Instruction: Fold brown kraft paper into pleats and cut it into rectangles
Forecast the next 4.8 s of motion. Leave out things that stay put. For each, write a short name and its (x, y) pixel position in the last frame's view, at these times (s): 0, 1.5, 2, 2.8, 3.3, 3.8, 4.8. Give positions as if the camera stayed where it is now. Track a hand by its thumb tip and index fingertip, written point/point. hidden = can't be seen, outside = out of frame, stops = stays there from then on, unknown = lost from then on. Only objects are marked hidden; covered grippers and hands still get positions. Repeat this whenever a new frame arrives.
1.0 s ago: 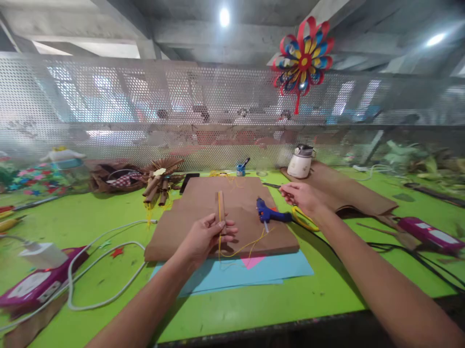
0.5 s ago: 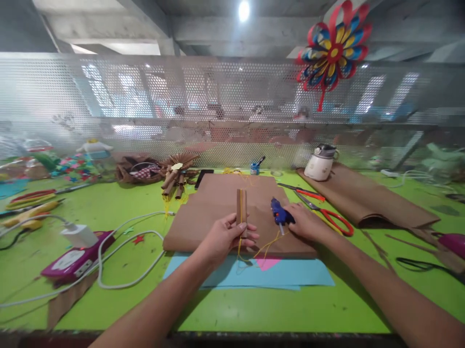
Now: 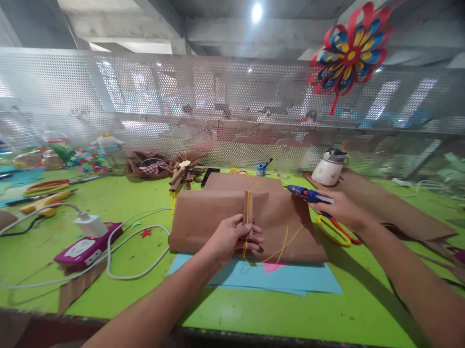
blue hot glue gun: (309, 195) (292, 207) (296, 202) (296, 203) (295, 203) (297, 201) (293, 201)
left hand: (253, 224)/(255, 226) (260, 230)/(260, 231) (261, 232)/(262, 233) (262, 232)/(263, 232) (261, 232)/(260, 234) (260, 231)/(262, 232) (254, 223)/(252, 220)
right hand: (308, 203)/(305, 197) (297, 214)/(295, 229) (301, 209)/(296, 223) (301, 211)/(305, 231) (299, 211)/(299, 227) (302, 211)/(291, 211) (306, 225)/(293, 206)

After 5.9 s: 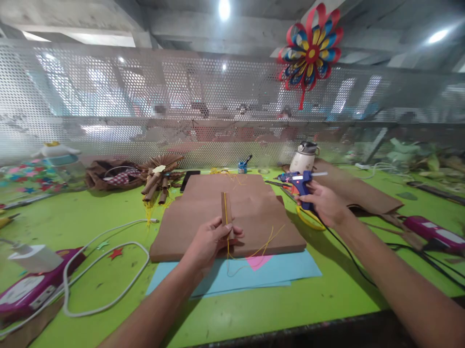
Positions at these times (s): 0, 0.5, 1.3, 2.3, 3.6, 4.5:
folded brown paper strip with yellow string: (227, 214) (224, 213) (241, 218) (145, 220) (133, 238) (133, 238)
blue hot glue gun: (298, 181) hidden hidden (310, 215) stops
large brown kraft paper sheet: (227, 220) (227, 220) (227, 220) (227, 220) (230, 222) (231, 206)
left hand: (236, 225)/(234, 221) (235, 224)/(234, 219) (241, 228)/(245, 230) (146, 227)/(146, 226) (127, 244)/(112, 232) (212, 228)/(207, 231)

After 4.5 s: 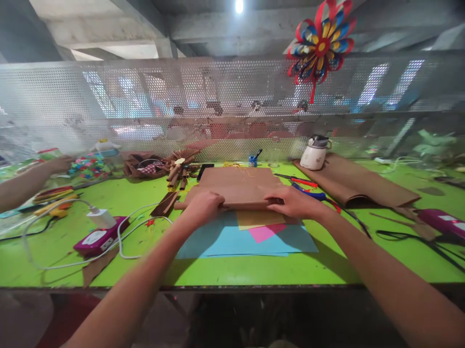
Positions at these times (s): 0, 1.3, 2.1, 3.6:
large brown kraft paper sheet: (238, 189) (238, 180) (249, 186) (247, 184)
small yellow paper sheet: (260, 218) (260, 218) (260, 218) (265, 209)
left hand: (222, 207)/(218, 210) (211, 190)/(213, 191) (212, 186)/(212, 188) (213, 185)/(213, 190)
right hand: (269, 208)/(263, 203) (262, 167)/(262, 168) (271, 227)/(264, 212) (283, 213)/(278, 214)

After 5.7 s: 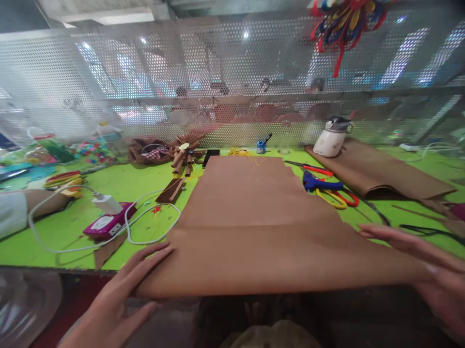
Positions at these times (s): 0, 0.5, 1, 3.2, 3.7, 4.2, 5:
large brown kraft paper sheet: (254, 227) (254, 234) (259, 234) (217, 246) (246, 248) (241, 246) (247, 202)
left hand: (155, 293)/(165, 250) (151, 302)/(157, 256) (155, 292)/(168, 255) unknown
right hand: (399, 250)/(369, 233) (323, 215)/(319, 205) (325, 195)/(322, 185) (309, 327)/outside (369, 264)/(362, 254) (334, 224)/(324, 218) (316, 167)/(314, 168)

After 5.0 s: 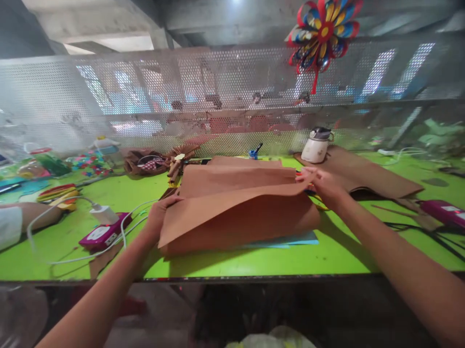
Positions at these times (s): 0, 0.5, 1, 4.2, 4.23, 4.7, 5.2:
large brown kraft paper sheet: (240, 208) (244, 243) (245, 210) (244, 207) (246, 206) (253, 204) (240, 205)
right hand: (300, 173)/(300, 175) (300, 217)/(300, 217) (288, 179)/(289, 179) (253, 174)/(252, 172) (253, 175)/(252, 172) (277, 172)/(273, 168) (298, 217)/(299, 204)

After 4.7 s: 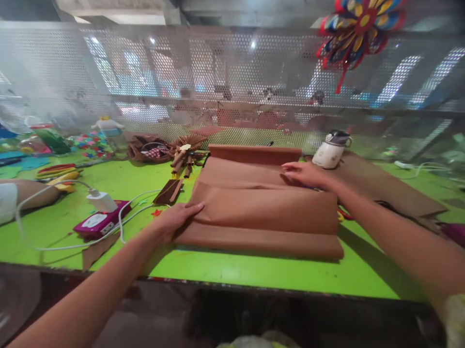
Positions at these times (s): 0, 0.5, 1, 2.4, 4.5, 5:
large brown kraft paper sheet: (260, 205) (246, 205) (252, 213) (260, 232) (248, 225) (250, 225)
left hand: (208, 207)/(209, 213) (208, 213)/(203, 218) (205, 217)/(203, 216) (191, 249)/(194, 243) unknown
right hand: (287, 174)/(283, 169) (308, 224)/(309, 210) (328, 221)/(329, 226) (331, 258)/(321, 247) (335, 251)/(320, 245) (333, 251)/(320, 245)

